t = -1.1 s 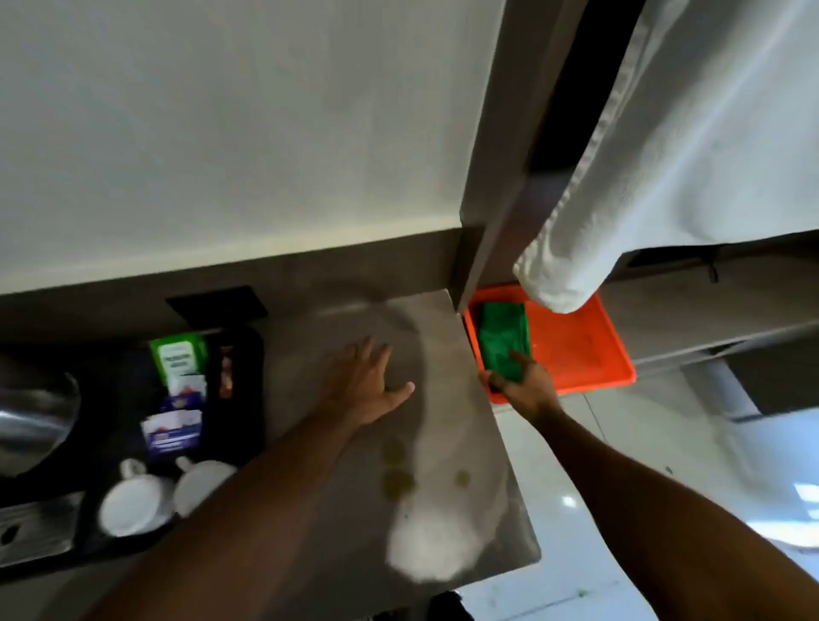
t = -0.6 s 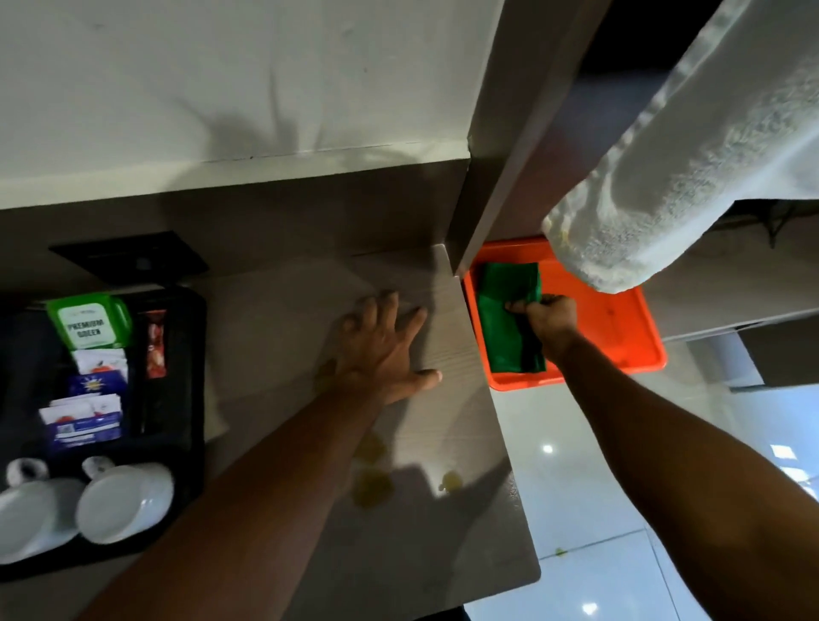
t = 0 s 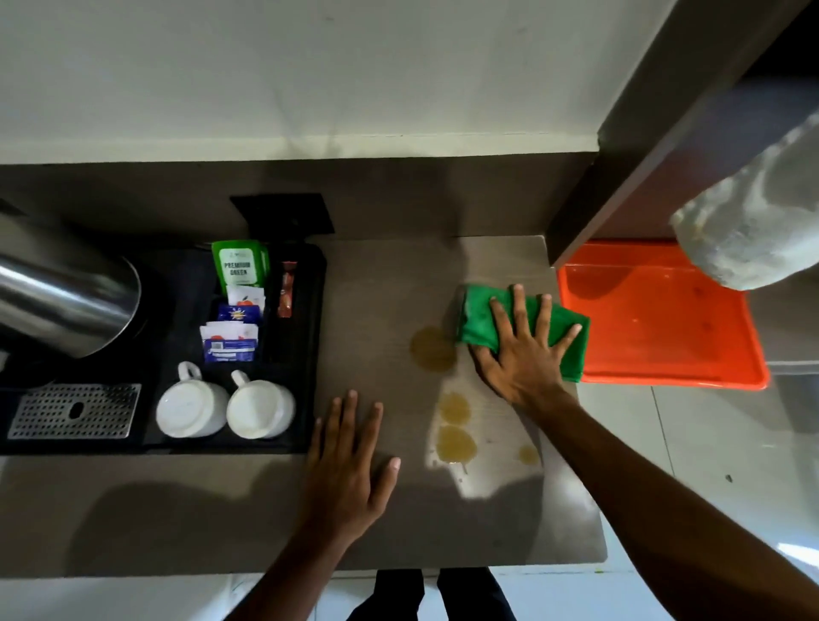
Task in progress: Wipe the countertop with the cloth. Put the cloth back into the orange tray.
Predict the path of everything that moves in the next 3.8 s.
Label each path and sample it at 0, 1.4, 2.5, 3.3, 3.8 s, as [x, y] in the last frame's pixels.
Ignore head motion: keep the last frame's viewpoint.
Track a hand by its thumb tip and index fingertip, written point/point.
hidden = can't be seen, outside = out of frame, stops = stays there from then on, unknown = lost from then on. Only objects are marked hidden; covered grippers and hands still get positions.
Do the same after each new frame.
green cloth: [522, 332] [479, 375] [484, 449] [498, 514] [572, 608]
left hand: [392, 462]/[375, 408] [386, 468]/[371, 415] [378, 477]/[369, 424] [378, 477]/[371, 425] [474, 454]/[454, 400]
right hand: [474, 342]/[494, 302] [449, 406]/[436, 364] [439, 470]/[443, 425] [449, 572]/[448, 496] [593, 579]/[568, 539]

